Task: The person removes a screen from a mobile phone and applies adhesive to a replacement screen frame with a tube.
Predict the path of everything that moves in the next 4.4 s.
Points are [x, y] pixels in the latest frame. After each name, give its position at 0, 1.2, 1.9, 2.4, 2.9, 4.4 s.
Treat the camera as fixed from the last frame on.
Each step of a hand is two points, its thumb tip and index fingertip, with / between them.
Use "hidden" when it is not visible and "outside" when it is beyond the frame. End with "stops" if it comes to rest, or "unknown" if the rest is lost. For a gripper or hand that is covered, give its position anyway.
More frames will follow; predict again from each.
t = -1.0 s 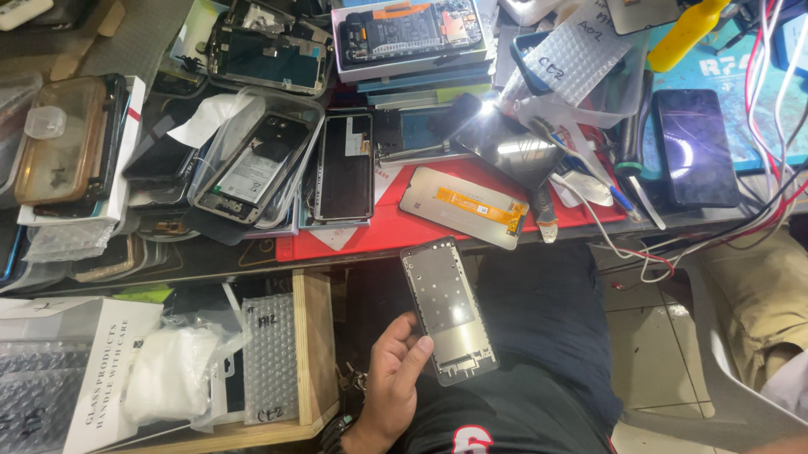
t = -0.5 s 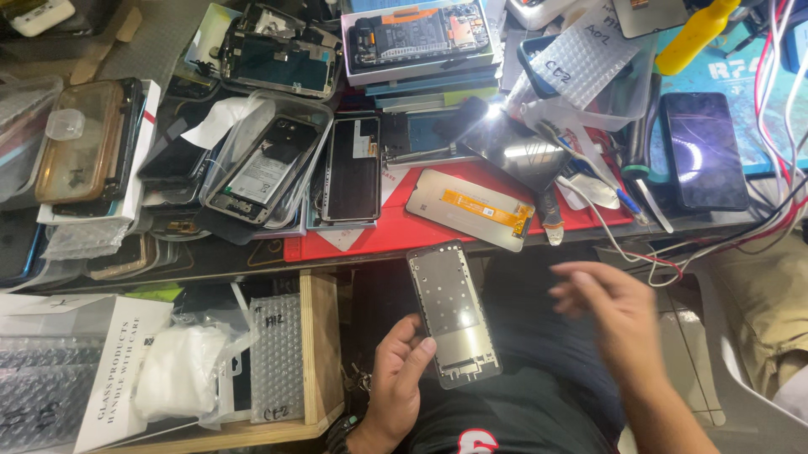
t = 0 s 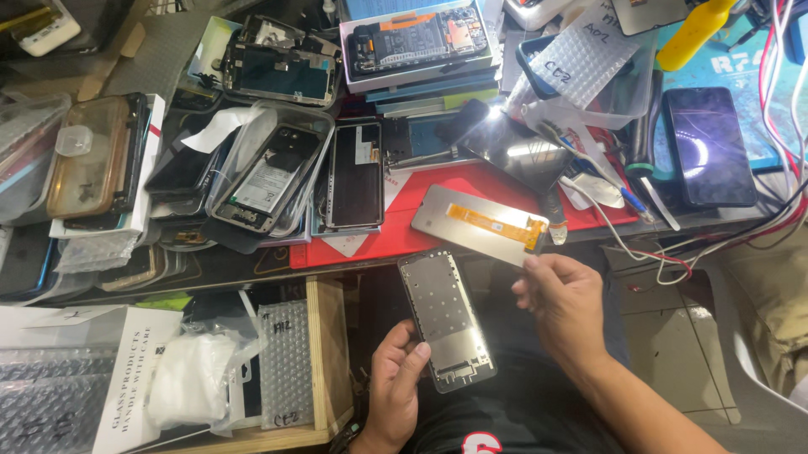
phone frame with perforated metal plate: [446, 319] [476, 247] [468, 243] [467, 245] [464, 237] [477, 243]
replacement screen with orange flex cable: [480, 226] [547, 164] stops
left hand: [425, 347]/[439, 326] [449, 265]/[470, 262] [457, 280]/[467, 268] [476, 313]/[477, 287] [479, 307]/[478, 280] [520, 382]/[510, 392]
right hand: [533, 261]/[524, 270] [572, 213]/[559, 227] [785, 282]/[750, 286] unknown

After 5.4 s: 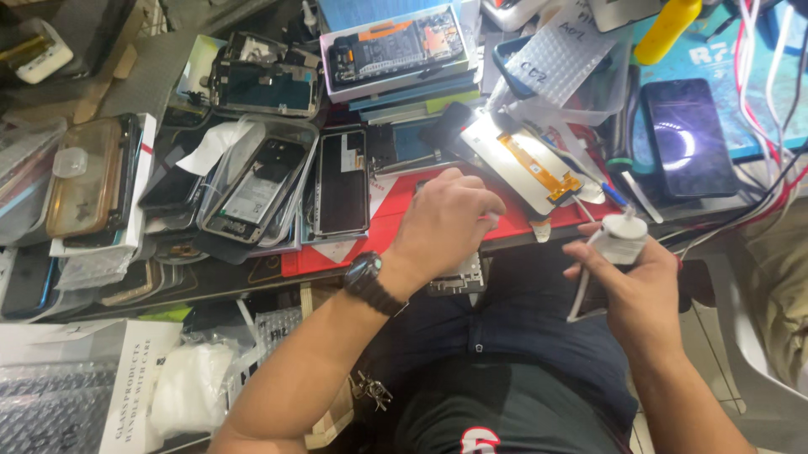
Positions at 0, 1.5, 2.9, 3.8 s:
replacement screen with orange flex cable: [520, 161] [540, 175] [470, 355] [445, 364]
adhesive tube with white top: [606, 262] [587, 290] [540, 306] [512, 323]
small white adhesive tube cap: [491, 219] hidden [463, 201] [463, 201]
left hand: [492, 220]/[497, 215] [511, 188]/[572, 139] [479, 336]/[470, 309] [444, 342]/[448, 327]
right hand: [577, 255]/[584, 235] [573, 283]/[570, 275] [527, 317]/[529, 281] [529, 343]/[507, 302]

